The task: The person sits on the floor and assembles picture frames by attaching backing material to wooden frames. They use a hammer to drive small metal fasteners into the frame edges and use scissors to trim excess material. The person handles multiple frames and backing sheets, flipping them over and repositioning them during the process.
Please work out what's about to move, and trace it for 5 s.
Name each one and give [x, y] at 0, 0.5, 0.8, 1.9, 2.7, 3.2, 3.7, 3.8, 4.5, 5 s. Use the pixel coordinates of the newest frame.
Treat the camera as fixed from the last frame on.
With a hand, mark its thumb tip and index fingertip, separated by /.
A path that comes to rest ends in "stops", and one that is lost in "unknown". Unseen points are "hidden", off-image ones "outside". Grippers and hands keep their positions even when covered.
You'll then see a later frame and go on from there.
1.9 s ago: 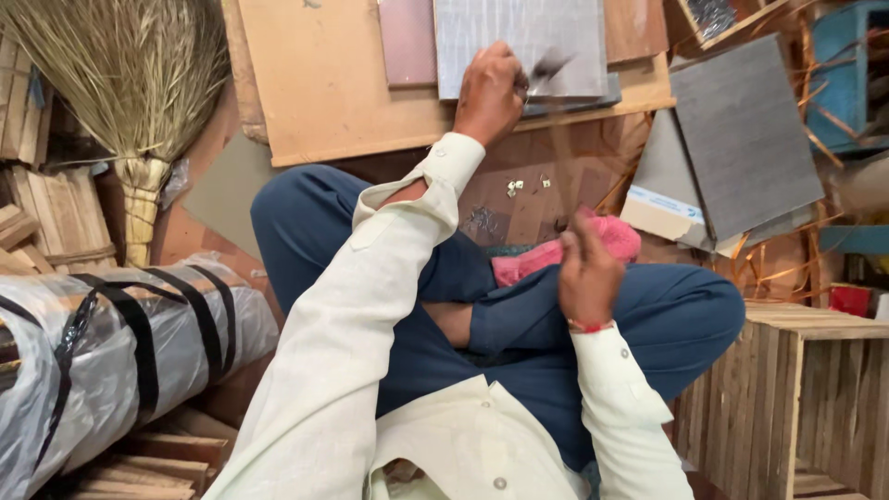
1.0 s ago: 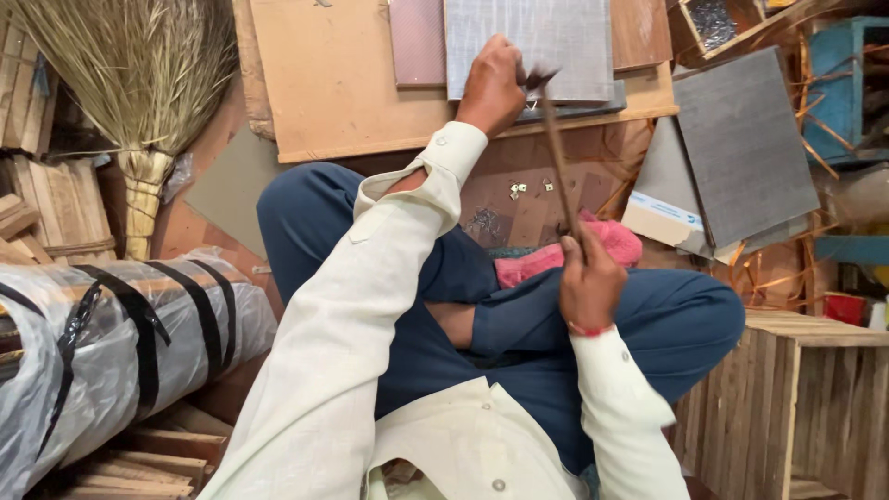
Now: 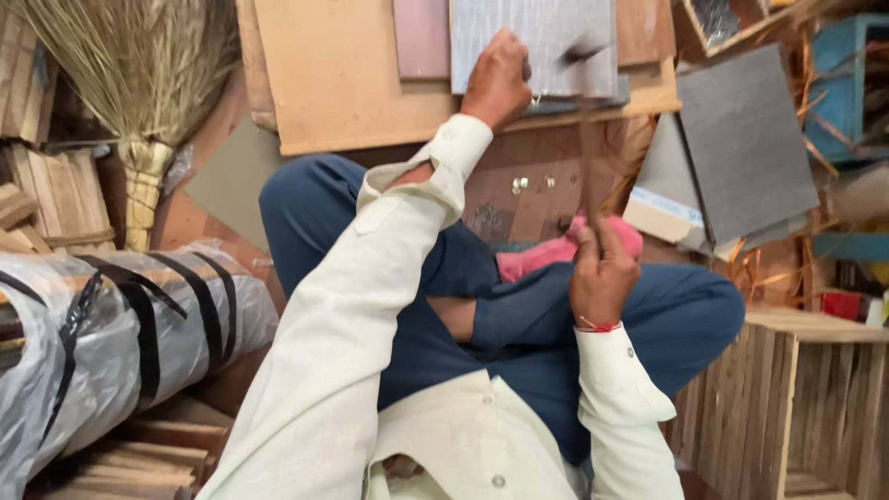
wooden-handled hammer: [589, 156] [493, 251] [491, 262] [491, 262] [491, 262] [491, 262] [491, 262] [491, 262] [491, 262] [486, 254]
frame with grey backing: [536, 39] [531, 24] [532, 19] [555, 41] [508, 57] [529, 43] [544, 79] [544, 79] [544, 79] [557, 91]
left hand: [516, 75]/[522, 76] [505, 91]/[516, 82] [463, 72]/[450, 74] [415, 16]/[430, 30] [470, 92]/[481, 108] [486, 83]/[498, 95] [503, 165]/[502, 157] [499, 176]/[499, 166] [495, 177]/[498, 172] [514, 71]/[521, 73]
right hand: [587, 228]/[592, 216] [503, 270]/[487, 266] [518, 248]/[518, 232] [651, 170]/[638, 155] [499, 218]/[497, 211] [505, 200]/[504, 193] [497, 196]/[503, 187] [498, 196]/[502, 189] [501, 178]/[506, 170] [472, 259]/[487, 233]

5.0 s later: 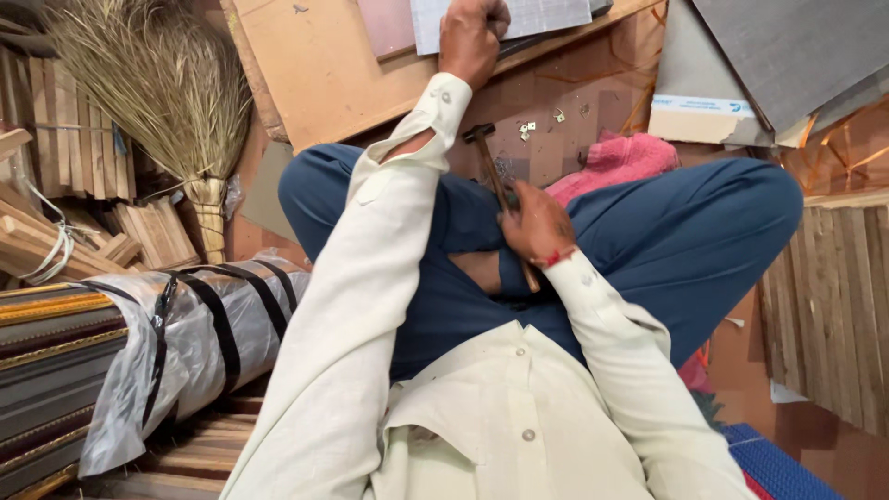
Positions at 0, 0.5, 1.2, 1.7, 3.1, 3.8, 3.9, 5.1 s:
wooden-handled hammer: [506, 204] [505, 193] [560, 81] [547, 95] [543, 92] [486, 200] stops
frame with grey backing: [511, 14] [508, 16] [504, 7] [502, 8] outside outside outside hidden
left hand: [493, 18]/[500, 16] [497, 20]/[503, 17] [512, 24]/[517, 20] [510, 21]/[518, 20] [496, 23]/[503, 15] outside [412, 2]/outside [324, 60]/[319, 53]
right hand: [503, 217]/[513, 188] [512, 216]/[519, 191] [585, 165]/[593, 140] [585, 166]/[589, 143] [589, 166]/[592, 153] [608, 136]/[596, 130] [648, 108]/[634, 101] outside

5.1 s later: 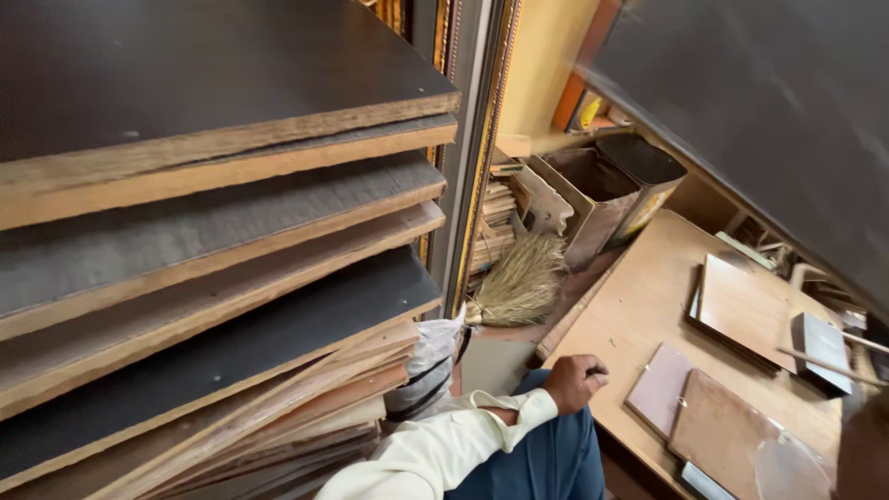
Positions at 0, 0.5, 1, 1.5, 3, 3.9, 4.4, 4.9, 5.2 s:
frame with grey backing: [757, 125] [297, 129] [219, 96] hidden hidden hidden hidden hidden hidden
rectangular wooden frame: hidden hidden hidden hidden [764, 496] [734, 464] [712, 441] [734, 449] [776, 465]
left hand: [606, 379]/[604, 373] [610, 384]/[610, 380] [614, 390]/[615, 384] [594, 487]/[587, 472] [652, 428]/[650, 434] [647, 445]/[643, 441] [625, 412]/[619, 404] [640, 414]/[641, 406] [654, 414]/[667, 402]
right hand: [846, 347]/[804, 340] [598, 103]/[586, 118] [645, 206]/[644, 188] outside outside outside outside outside outside

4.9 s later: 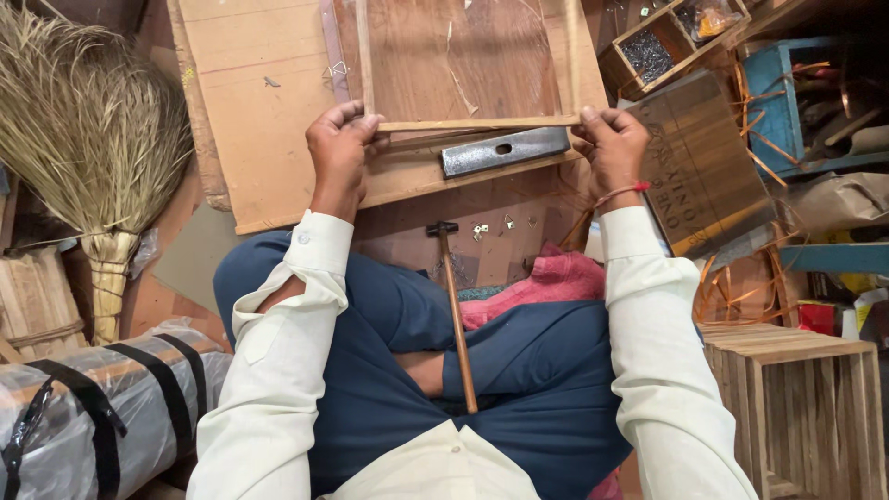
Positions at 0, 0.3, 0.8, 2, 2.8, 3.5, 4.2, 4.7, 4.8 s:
rectangular wooden frame: [469, 49] [506, 36] [506, 183] [452, 76] [419, 84] [424, 83] [444, 71] stops
brown sheet printed ONE & ONLY: [697, 167] [697, 167] [697, 167] [697, 167] [681, 177] [690, 176] [726, 85] [446, 55] [444, 69]
left hand: [371, 115]/[367, 100] [377, 108]/[374, 81] [370, 96]/[333, 51] [358, 132]/[354, 144] [314, 116]/[307, 126] [320, 112]/[314, 118] [366, 92]/[361, 80] [353, 129]/[340, 116] [357, 137]/[341, 123]
right hand: [586, 115]/[589, 112] [598, 121]/[599, 108] [617, 102]/[635, 88] [556, 132]/[560, 136] [679, 248]/[708, 263] [692, 254]/[700, 258] [764, 188]/[770, 194] [551, 126]/[562, 119] [543, 137]/[558, 124]

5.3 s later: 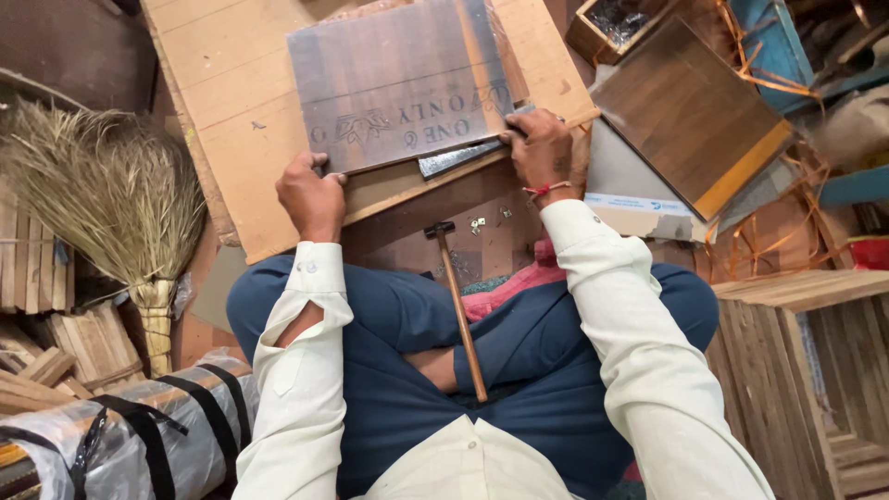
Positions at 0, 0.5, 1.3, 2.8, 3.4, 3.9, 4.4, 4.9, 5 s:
wooden-handled hammer: [460, 308] [460, 308] [460, 308] [460, 308] [460, 308] [460, 308] [501, 307] [535, 184] [529, 196]
brown sheet printed ONE & ONLY: [403, 86] [399, 85] [405, 145] [393, 76] [391, 82] [396, 94] [395, 92] [400, 102] [400, 100]
left hand: [335, 176]/[321, 158] [325, 178]/[308, 157] [424, 209]/[423, 199] [497, 240]/[496, 242] [471, 119]/[479, 116] [495, 118]/[498, 118] [503, 120]/[507, 120] stops
right hand: [506, 133]/[510, 119] [494, 134]/[497, 124] [517, 128]/[512, 125] [511, 124]/[517, 114] [509, 125]/[512, 118] [490, 218]/[493, 212] [499, 295]/[506, 266] [545, 247]/[551, 225] [544, 248]/[548, 228]

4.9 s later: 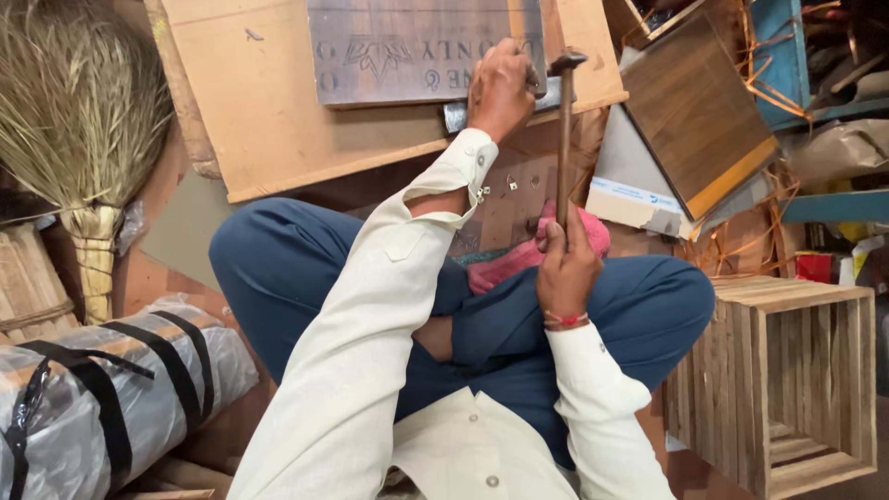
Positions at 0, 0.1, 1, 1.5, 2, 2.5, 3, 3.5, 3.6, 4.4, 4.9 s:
wooden-handled hammer: [564, 160] [553, 171] [583, 158] [552, 166] [548, 163] [543, 155] [545, 155] [559, 153] [549, 153] [517, 162] [523, 161]
rectangular wooden frame: hidden hidden hidden hidden [441, 105] [441, 105] [446, 71] stops
brown sheet printed ONE & ONLY: [422, 42] [422, 38] [425, 56] [425, 58] [426, 59] [426, 60] [440, 44] [456, 52] stops
left hand: [524, 81]/[530, 84] [522, 82]/[528, 83] [526, 67]/[521, 65] [511, 69]/[516, 65] [463, 194]/[465, 193] [468, 206]/[467, 206] [345, 59]/[347, 52] [347, 72]/[344, 74] [343, 71]/[342, 71] [459, 82]/[467, 86] [463, 86]/[469, 86]
right hand: [553, 225]/[560, 204] [550, 226]/[555, 207] [560, 221]/[568, 202] [551, 212]/[555, 205] [542, 211]/[535, 216] [534, 206]/[530, 211] [537, 203]/[534, 203] [545, 202]/[540, 211] [540, 203]/[537, 204] [521, 214]/[518, 209] [528, 224]/[525, 218]

